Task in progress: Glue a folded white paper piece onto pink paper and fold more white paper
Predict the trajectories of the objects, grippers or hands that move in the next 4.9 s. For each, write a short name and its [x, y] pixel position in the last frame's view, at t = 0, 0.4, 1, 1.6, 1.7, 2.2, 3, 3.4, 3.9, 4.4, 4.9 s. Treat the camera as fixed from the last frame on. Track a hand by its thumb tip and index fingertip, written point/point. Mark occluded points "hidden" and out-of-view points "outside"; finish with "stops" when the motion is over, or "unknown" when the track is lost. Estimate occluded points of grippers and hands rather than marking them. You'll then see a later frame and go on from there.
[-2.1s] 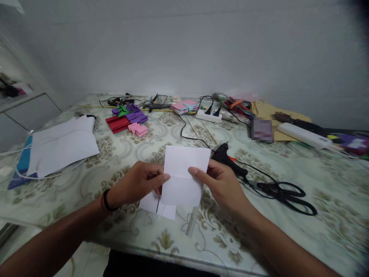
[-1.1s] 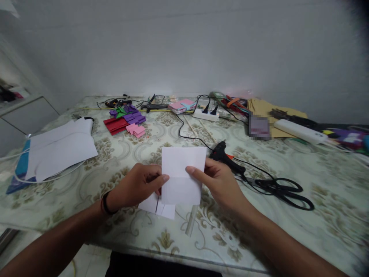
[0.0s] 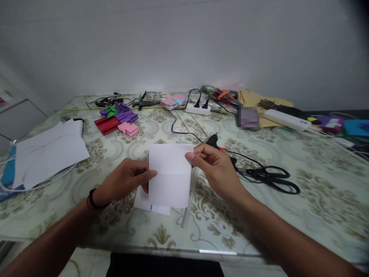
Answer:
white paper sheet: [171, 175] [170, 178] [168, 177] [166, 175] [165, 174] [166, 171] [164, 165] [162, 162] [166, 159] [165, 173] [166, 174]
left hand: [157, 172]/[147, 187] [156, 173]/[146, 188] [155, 172]/[144, 186] [154, 169]/[143, 183] [154, 168]/[142, 181] [153, 166]/[143, 180] [152, 162]/[144, 174] [151, 160]/[143, 173] [145, 161]/[148, 139] [151, 164]/[150, 171] [154, 165]/[145, 178]
right hand: [186, 154]/[190, 159] [191, 150]/[193, 159] [183, 153]/[190, 168] [180, 157]/[192, 174] [179, 158]/[191, 176] [178, 160]/[190, 176] [172, 167]/[188, 181] [172, 167]/[186, 185] [175, 163]/[189, 184] [190, 161]/[191, 180] [179, 164]/[191, 179]

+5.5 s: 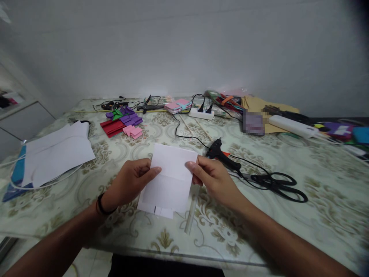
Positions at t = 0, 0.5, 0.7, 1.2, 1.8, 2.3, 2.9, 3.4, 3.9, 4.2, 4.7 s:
white paper sheet: [171, 177] [171, 180] [171, 180] [170, 185] [174, 187] [175, 204] [174, 224] [154, 187] [170, 196] [169, 200] [168, 205]
left hand: [159, 168]/[143, 179] [162, 170]/[146, 180] [161, 170]/[146, 180] [159, 169]/[158, 149] [160, 170]/[162, 163] [167, 182]/[165, 184] [169, 185]/[168, 192] [144, 152]/[141, 158] [159, 166]/[154, 175] [167, 180]/[168, 182] [168, 184]/[170, 186]
right hand: [186, 161]/[195, 180] [185, 162]/[192, 176] [185, 162]/[192, 176] [181, 167]/[187, 176] [188, 160]/[196, 176] [177, 172]/[190, 186] [168, 193]/[182, 203] [180, 190]/[189, 206] [176, 176]/[177, 179] [174, 183]/[177, 187] [175, 187]/[175, 188]

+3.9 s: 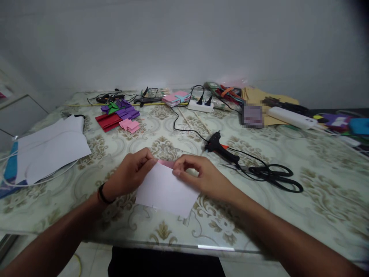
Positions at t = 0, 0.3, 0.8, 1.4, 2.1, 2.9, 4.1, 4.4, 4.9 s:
white paper sheet: [168, 190] [167, 194] [166, 199] [167, 202] [155, 187] [164, 190] [167, 189] [166, 194] [167, 201]
left hand: [156, 160]/[151, 169] [165, 175]/[165, 176] [165, 178]/[168, 180] [166, 181]/[168, 186] [153, 164]/[148, 170] [160, 173]/[160, 176] [147, 151]/[145, 153] [162, 173]/[164, 178] [162, 181]/[166, 185]
right hand: [174, 170]/[175, 173] [172, 177]/[175, 181] [173, 181]/[173, 182] [179, 187]/[180, 187] [188, 176]/[187, 176] [175, 174]/[176, 177] [175, 171]/[177, 175] [173, 176]/[174, 180] [177, 185]/[176, 188]

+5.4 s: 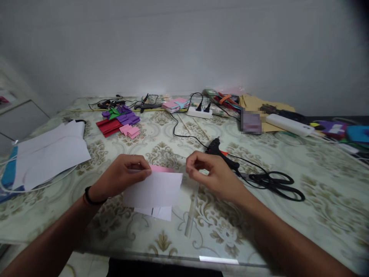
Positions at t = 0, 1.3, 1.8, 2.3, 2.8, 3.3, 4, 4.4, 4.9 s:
white paper sheet: [153, 189] [175, 180] [167, 167] [165, 173] [179, 181] [169, 157] [169, 160] [166, 177] [173, 202]
left hand: [152, 171]/[149, 176] [143, 157]/[140, 163] [162, 187]/[163, 171] [165, 190]/[164, 179] [162, 181]/[165, 180] [139, 154]/[144, 141] [144, 160]/[147, 151] [118, 156]/[140, 165] [152, 183]/[156, 180]
right hand: [188, 171]/[188, 173] [190, 164]/[194, 168] [184, 158]/[187, 162] [174, 174]/[169, 159] [168, 222]/[161, 162] [186, 159]/[184, 167] [188, 161]/[184, 163] [209, 149]/[192, 168] [172, 185]/[173, 188]

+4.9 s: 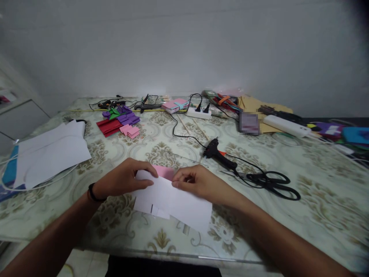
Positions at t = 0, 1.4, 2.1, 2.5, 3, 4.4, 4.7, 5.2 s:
white paper sheet: [172, 201] [164, 211] [156, 196] [148, 191] [154, 197] [162, 175] [162, 184] [164, 186]
left hand: [152, 182]/[156, 179] [161, 193]/[162, 195] [155, 183]/[154, 187] [147, 179]/[145, 183] [150, 182]/[153, 185] [138, 148]/[140, 144] [158, 176]/[161, 173] [164, 177]/[166, 178]
right hand: [172, 184]/[172, 187] [175, 195]/[170, 198] [184, 189]/[181, 190] [187, 174]/[186, 176] [174, 185]/[173, 190] [180, 166]/[180, 172] [177, 172]/[175, 176] [172, 178]/[170, 181]

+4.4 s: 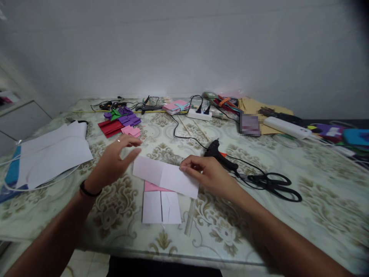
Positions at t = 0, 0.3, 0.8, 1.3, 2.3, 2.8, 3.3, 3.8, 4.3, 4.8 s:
white paper sheet: [164, 175] [164, 185] [166, 187] [166, 179] [173, 170] [169, 163] [164, 169] [169, 187] [170, 199] [166, 213]
left hand: [140, 149]/[141, 145] [159, 177]/[162, 174] [166, 178]/[167, 179] [155, 169]/[155, 174] [171, 191]/[168, 158] unknown
right hand: [181, 167]/[181, 173] [178, 173]/[176, 177] [173, 179]/[171, 182] [185, 171]/[184, 176] [169, 184]/[175, 182] [177, 170]/[177, 174] [179, 170]/[178, 169] [191, 169]/[181, 169] [175, 175]/[174, 174] [171, 190]/[172, 193]

